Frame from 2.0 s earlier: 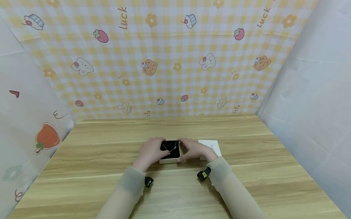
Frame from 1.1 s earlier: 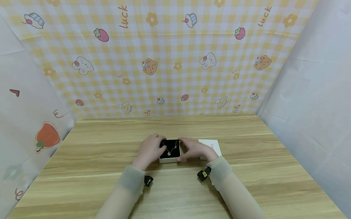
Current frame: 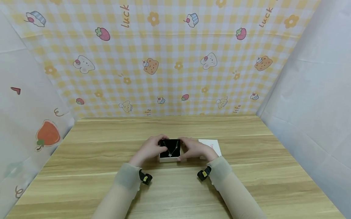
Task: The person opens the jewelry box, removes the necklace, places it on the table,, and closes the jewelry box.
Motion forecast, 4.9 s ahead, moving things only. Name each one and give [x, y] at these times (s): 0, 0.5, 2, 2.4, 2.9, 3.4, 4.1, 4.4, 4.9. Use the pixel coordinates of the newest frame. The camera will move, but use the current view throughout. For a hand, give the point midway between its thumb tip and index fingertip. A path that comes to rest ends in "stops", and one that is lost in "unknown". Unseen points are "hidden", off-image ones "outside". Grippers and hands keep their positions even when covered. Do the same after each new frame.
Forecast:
black foam insert: [171, 148] [170, 148] [171, 148] [170, 147] [170, 146] [169, 143] [169, 140] [171, 140] [173, 142]
silver butterfly necklace: [170, 153] [170, 153] [170, 153] [170, 152] [170, 150] [170, 147] [170, 145] [172, 145] [174, 146]
left hand: [166, 145] [165, 145] [166, 145] [166, 143] [165, 141] [164, 138] [163, 132] [165, 132] [168, 133]
right hand: [175, 150] [175, 149] [174, 150] [174, 150] [173, 150] [176, 147] [177, 136] [175, 134] [174, 131]

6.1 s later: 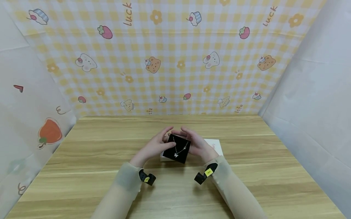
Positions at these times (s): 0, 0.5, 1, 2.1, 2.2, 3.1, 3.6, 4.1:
left hand: [172, 135] [173, 135] [175, 137] [176, 148] stops

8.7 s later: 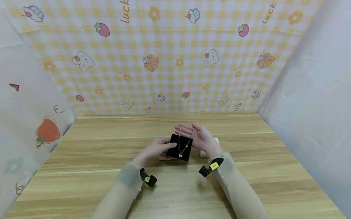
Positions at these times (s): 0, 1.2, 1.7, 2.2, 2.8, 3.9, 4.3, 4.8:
silver butterfly necklace: [181, 152] [181, 153] [182, 153] [182, 153] [183, 153] [185, 149] [185, 147] [185, 144]
right hand: [183, 124] [185, 123] [186, 122] [186, 122] [187, 121] [191, 116] [191, 115] [192, 112]

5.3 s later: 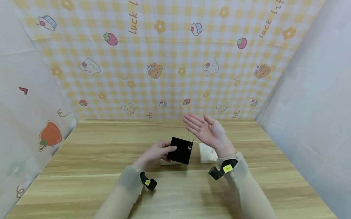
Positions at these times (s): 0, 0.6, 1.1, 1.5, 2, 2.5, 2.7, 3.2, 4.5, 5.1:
black foam insert: [180, 150] [179, 151] [174, 147] [172, 146] stops
silver butterfly necklace: [190, 144] [192, 141] [193, 143] [192, 148] [191, 149] stops
left hand: [174, 150] [174, 150] [168, 146] [167, 145] stops
right hand: [195, 114] [197, 112] [198, 117] [197, 125] [195, 127] [194, 127] unknown

